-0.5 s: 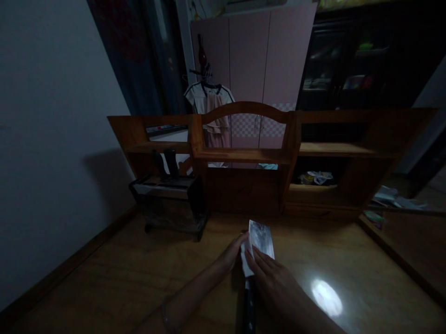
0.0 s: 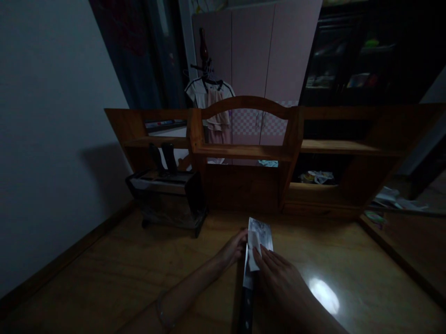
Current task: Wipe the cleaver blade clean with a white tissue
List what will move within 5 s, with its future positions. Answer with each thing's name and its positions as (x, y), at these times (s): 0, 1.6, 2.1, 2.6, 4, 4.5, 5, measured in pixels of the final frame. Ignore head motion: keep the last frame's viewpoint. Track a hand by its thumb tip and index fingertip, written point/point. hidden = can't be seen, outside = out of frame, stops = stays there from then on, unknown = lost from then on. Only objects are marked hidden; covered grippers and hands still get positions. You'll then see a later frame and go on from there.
white tissue: (254, 251) (250, 256) (260, 244) (267, 241) (255, 255) (275, 268) (258, 279)
right hand: (265, 277)/(252, 251) (261, 280)/(248, 253) (269, 266)/(258, 243) (273, 268)/(264, 248) (270, 282)/(254, 256) (287, 289)/(276, 283) (283, 307)/(264, 294)

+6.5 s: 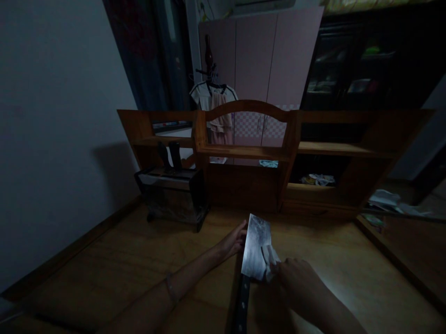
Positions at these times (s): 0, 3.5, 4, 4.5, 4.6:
white tissue: (270, 261) (270, 261) (270, 261) (268, 255) (265, 253)

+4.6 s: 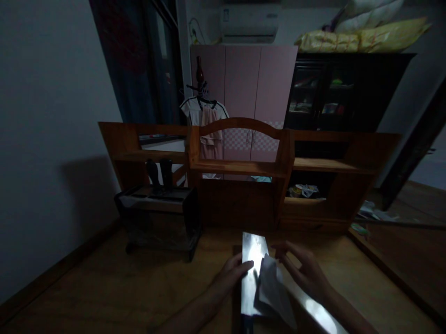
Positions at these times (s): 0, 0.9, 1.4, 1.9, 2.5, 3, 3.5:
white tissue: (274, 289) (264, 281) (262, 275) (265, 263) (264, 261) (257, 292) (269, 246)
left hand: (251, 264)/(254, 258) (248, 256)/(255, 256) (248, 257)/(258, 262) (249, 257)/(262, 257) (249, 256)/(261, 259) (249, 256)/(260, 264) (253, 269)/(255, 253)
right hand: (285, 261)/(275, 259) (269, 303)/(255, 272) (272, 290)/(258, 264) (279, 285)/(259, 258) (271, 285)/(259, 261) (273, 311)/(251, 288) (274, 269)/(265, 247)

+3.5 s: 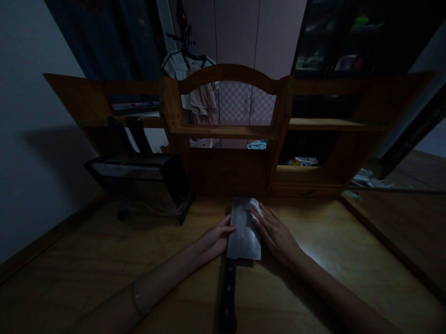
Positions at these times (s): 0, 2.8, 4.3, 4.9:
steel cleaver with black handle: (243, 236) (258, 224) (259, 246) (256, 246)
white tissue: (255, 208) (246, 229) (247, 234) (244, 228)
left hand: (239, 227)/(242, 214) (241, 226)/(242, 219) (254, 271)/(260, 236) (249, 259)/(250, 225)
right hand: (259, 227)/(252, 209) (267, 220)/(253, 226) (264, 218)/(256, 217) (265, 216)/(255, 222)

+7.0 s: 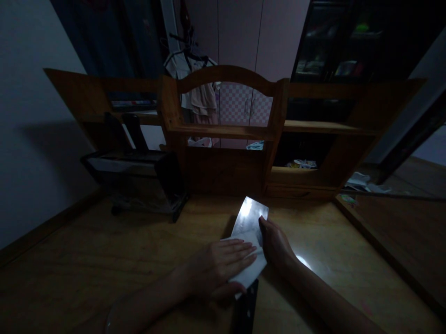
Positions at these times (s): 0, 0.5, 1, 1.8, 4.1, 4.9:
steel cleaver with black handle: (249, 232) (249, 243) (249, 239) (250, 244) (257, 257) (258, 257)
white tissue: (247, 261) (237, 231) (246, 248) (237, 232) (259, 211) (253, 204)
left hand: (245, 297)/(258, 260) (230, 250)/(242, 226) (244, 276)/(253, 246) (244, 259)/(244, 227) (277, 233)/(272, 208) (278, 231)/(267, 203)
right hand: (259, 217)/(253, 219) (260, 216)/(249, 217) (259, 217)/(250, 219) (261, 218)/(252, 219) (275, 214)/(261, 209) (274, 217)/(260, 210)

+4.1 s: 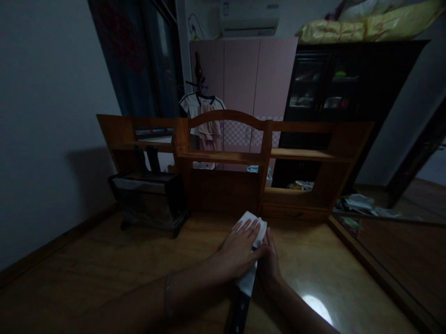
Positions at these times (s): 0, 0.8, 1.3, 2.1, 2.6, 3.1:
white tissue: (252, 228) (245, 221) (247, 227) (245, 226) (242, 225) (250, 230)
left hand: (266, 249)/(264, 225) (266, 246)/(259, 220) (262, 250)/(259, 227) (268, 255)/(262, 226) (263, 251)/(259, 226) (261, 245)/(255, 217)

